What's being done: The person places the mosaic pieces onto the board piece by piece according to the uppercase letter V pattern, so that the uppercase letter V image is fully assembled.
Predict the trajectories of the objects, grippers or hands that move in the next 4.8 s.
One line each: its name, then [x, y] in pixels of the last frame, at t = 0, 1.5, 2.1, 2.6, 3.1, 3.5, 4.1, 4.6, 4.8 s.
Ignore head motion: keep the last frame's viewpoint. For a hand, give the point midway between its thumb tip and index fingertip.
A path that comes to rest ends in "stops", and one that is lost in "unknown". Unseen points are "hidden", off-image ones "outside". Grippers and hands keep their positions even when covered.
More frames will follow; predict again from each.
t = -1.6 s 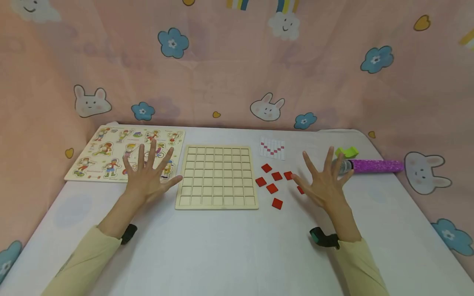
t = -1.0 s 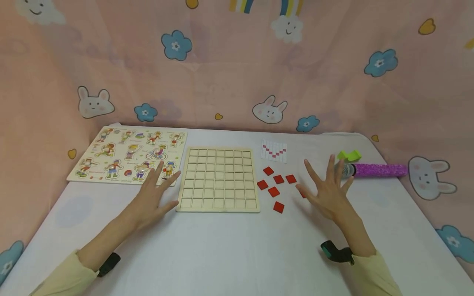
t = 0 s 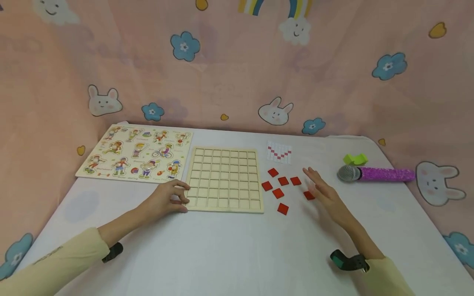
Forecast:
red square mosaic tile: [309, 195] [308, 196] [302, 195] [287, 190] [271, 189] [260, 189] [246, 192] [235, 193] [232, 194]
right hand: [311, 178] [317, 194] [312, 192] [298, 187] [282, 185] [271, 186] [256, 190] [245, 192] [242, 192]

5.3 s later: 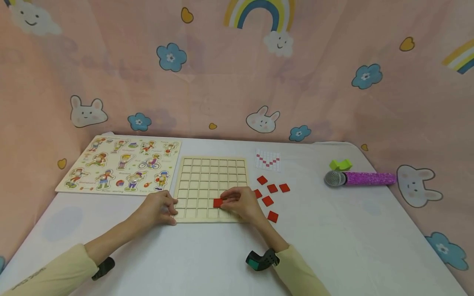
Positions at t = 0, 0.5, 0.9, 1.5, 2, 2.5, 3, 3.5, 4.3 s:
right hand: [228, 201] [227, 200] [226, 200] [234, 197] [262, 193] [290, 188] stops

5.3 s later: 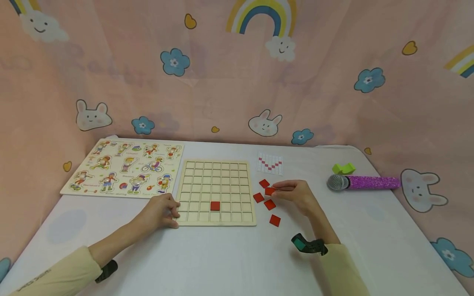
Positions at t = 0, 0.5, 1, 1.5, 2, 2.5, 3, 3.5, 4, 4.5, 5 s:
red square mosaic tile: [270, 191] [252, 190] [237, 191] [234, 189] [226, 191] [218, 192] [213, 194] [209, 195] [206, 196] stops
right hand: [279, 188] [262, 187] [247, 189] [243, 188] [236, 190] [227, 192] [222, 193] [218, 194] [218, 194] [226, 188] [264, 186]

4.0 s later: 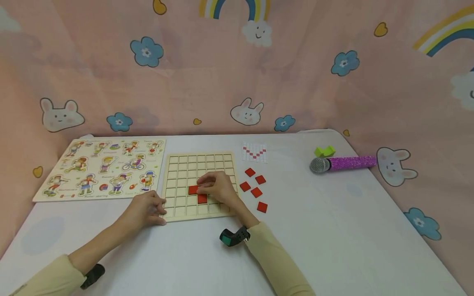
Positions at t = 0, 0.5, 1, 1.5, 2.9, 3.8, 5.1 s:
red square mosaic tile: [261, 179] [261, 179] [261, 179] [261, 179] [262, 179] [246, 177] [205, 176]
right hand: [204, 187] [212, 181] [249, 175] [273, 182] [271, 177] [257, 175] [216, 174]

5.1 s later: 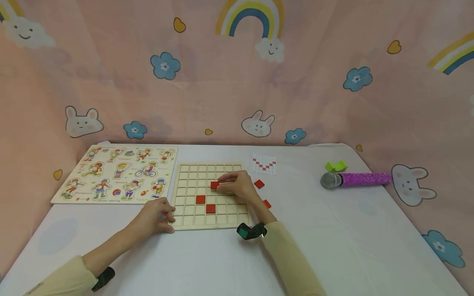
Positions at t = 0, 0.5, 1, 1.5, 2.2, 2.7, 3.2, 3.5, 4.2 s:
red square mosaic tile: [215, 185] [203, 189] [195, 191] [192, 191] stops
right hand: [225, 183] [213, 186] [204, 188] [203, 188] [220, 183] [263, 179] [267, 183] [268, 181] [266, 177]

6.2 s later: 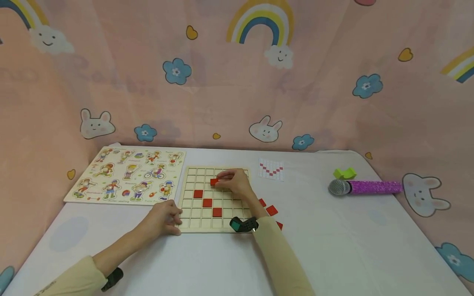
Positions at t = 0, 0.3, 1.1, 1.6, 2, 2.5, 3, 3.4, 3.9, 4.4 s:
red square mosaic tile: [214, 182] [204, 183] [191, 186] stops
red square mosaic tile: [272, 210] [272, 210] [272, 210] [272, 210] [272, 210] [272, 210] [272, 209] [273, 204] [260, 203] [241, 203]
right hand: [223, 180] [213, 181] [201, 182] [209, 180] [248, 182] [279, 205] [281, 207] [282, 203] [270, 202] [252, 201]

